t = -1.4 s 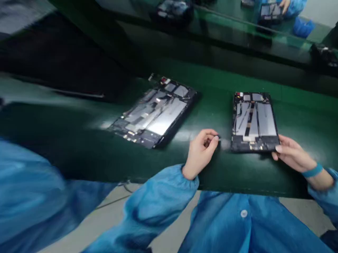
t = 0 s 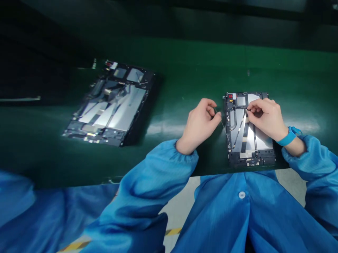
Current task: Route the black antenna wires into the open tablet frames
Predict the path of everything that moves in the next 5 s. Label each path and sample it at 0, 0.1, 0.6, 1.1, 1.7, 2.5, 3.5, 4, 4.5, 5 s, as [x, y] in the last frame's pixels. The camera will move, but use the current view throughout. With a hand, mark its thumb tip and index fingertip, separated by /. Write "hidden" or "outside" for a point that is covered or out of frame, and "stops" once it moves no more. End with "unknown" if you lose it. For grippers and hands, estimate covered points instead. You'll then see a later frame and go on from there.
black antenna wire: [247, 110] [246, 111] [246, 112] [251, 116] [252, 105] [261, 108] [264, 106] [258, 105] stops
left hand: [219, 115]/[216, 109] [225, 113]/[224, 111] [229, 114]/[224, 110] [226, 110]/[225, 111] [229, 107]/[231, 112] [255, 106]/[254, 109] [262, 107]/[262, 108] [253, 103]/[252, 106] stops
right hand: [252, 112]/[247, 111] [251, 114]/[247, 114] [249, 115]/[246, 117] [252, 118]/[247, 117] [261, 103]/[257, 101] [263, 109]/[268, 105] [263, 107]/[273, 104] [259, 107]/[263, 100] [259, 109]/[264, 102] [258, 109]/[265, 103]

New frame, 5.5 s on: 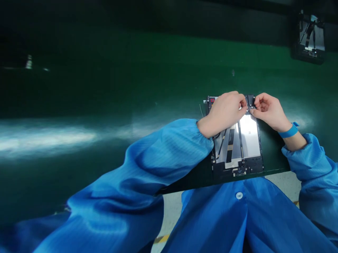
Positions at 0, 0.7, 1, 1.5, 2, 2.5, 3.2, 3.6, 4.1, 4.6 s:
black antenna wire: [249, 109] [249, 110] [249, 109] [248, 109] [241, 110] [241, 110] hidden hidden hidden hidden
thin gray antenna wire: [210, 135] [210, 135] [210, 135] [210, 135] [210, 135] [198, 137] [215, 145] [208, 139] [208, 136] [208, 135]
left hand: [242, 107]/[243, 110] [242, 106]/[243, 110] [242, 106]/[243, 110] [241, 106]/[243, 106] [198, 115]/[198, 112] [199, 132]/[202, 133] [214, 148]/[210, 121] [216, 149]/[209, 123] [215, 151]/[210, 125] [214, 146]/[210, 122]
right hand: [249, 113]/[256, 105] [248, 113]/[257, 105] [248, 113]/[257, 105] [249, 112]/[255, 104] [250, 111]/[255, 104] [260, 99]/[267, 97] [227, 132]/[224, 138] [221, 127]/[216, 131] [220, 125]/[218, 128] [216, 127]/[213, 131]

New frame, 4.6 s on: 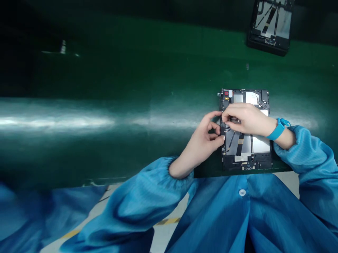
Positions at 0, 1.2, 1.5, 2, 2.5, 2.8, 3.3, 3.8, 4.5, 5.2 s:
left hand: [225, 139]/[221, 115] [225, 134]/[222, 113] [225, 132]/[221, 113] [225, 132]/[221, 113] [225, 133]/[221, 113] [225, 133]/[222, 113] [225, 133]/[222, 113] [224, 134]/[221, 114] [225, 134]/[221, 113] [224, 123]/[219, 110]
right hand: [227, 121]/[225, 125] [226, 121]/[225, 126] [226, 120]/[225, 125] [225, 121]/[225, 126] [226, 121]/[225, 126] [226, 121]/[225, 126] [226, 121]/[225, 125] [226, 121]/[227, 124] [226, 120]/[226, 124] [227, 108]/[229, 107]

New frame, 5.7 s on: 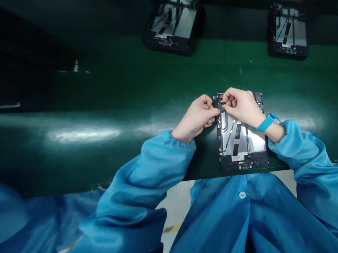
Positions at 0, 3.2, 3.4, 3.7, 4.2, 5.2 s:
open tablet frame: hidden [240, 93] [236, 119] [236, 130] stops
left hand: [221, 115]/[210, 104] [229, 103]/[224, 108] [225, 139]/[221, 138] [213, 143]/[210, 140] [218, 135]/[220, 137] [211, 110]/[210, 106]

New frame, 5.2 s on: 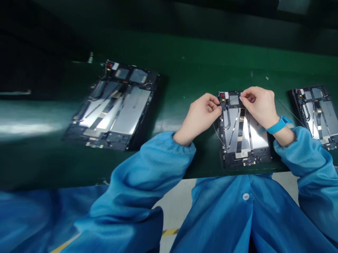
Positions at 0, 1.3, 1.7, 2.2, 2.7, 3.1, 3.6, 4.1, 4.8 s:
black antenna wire: [238, 100] [241, 109] [240, 103] [239, 106] [242, 109] [237, 106] [244, 113] stops
left hand: [219, 110]/[218, 106] [223, 115]/[212, 109] [222, 113]/[213, 109] [222, 113]/[214, 109] [222, 111]/[216, 108] [223, 113]/[216, 107] [221, 109]/[219, 108] [221, 108]/[218, 107] [225, 123]/[229, 119]
right hand: [244, 98]/[239, 100] [246, 111]/[242, 113] [243, 103]/[241, 105] [245, 106]/[240, 109] [245, 110]/[244, 112] [241, 102]/[237, 105] [249, 115]/[247, 116] [248, 116]/[249, 115] [253, 114]/[252, 113]

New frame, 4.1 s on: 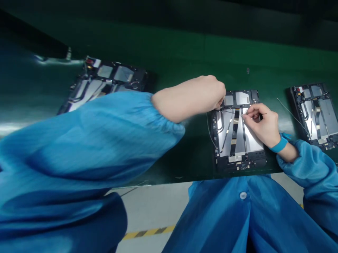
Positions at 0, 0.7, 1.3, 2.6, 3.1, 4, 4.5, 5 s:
black antenna wire: [241, 115] [242, 113] [246, 112] [247, 111] [249, 111] [251, 107] [252, 108] [247, 110]
left hand: [216, 107]/[212, 107] [220, 123]/[225, 119] [220, 125]/[223, 121] [221, 126]/[222, 128] [244, 108]/[243, 111] [245, 105]/[246, 108] [245, 104]/[246, 109] [216, 92]/[218, 91]
right hand: [245, 116]/[246, 115] [250, 114]/[248, 113] [255, 111]/[257, 110] [254, 110]/[258, 108] [254, 110]/[258, 108] [250, 107]/[255, 101] [251, 110]/[256, 103] [257, 103]/[263, 98]

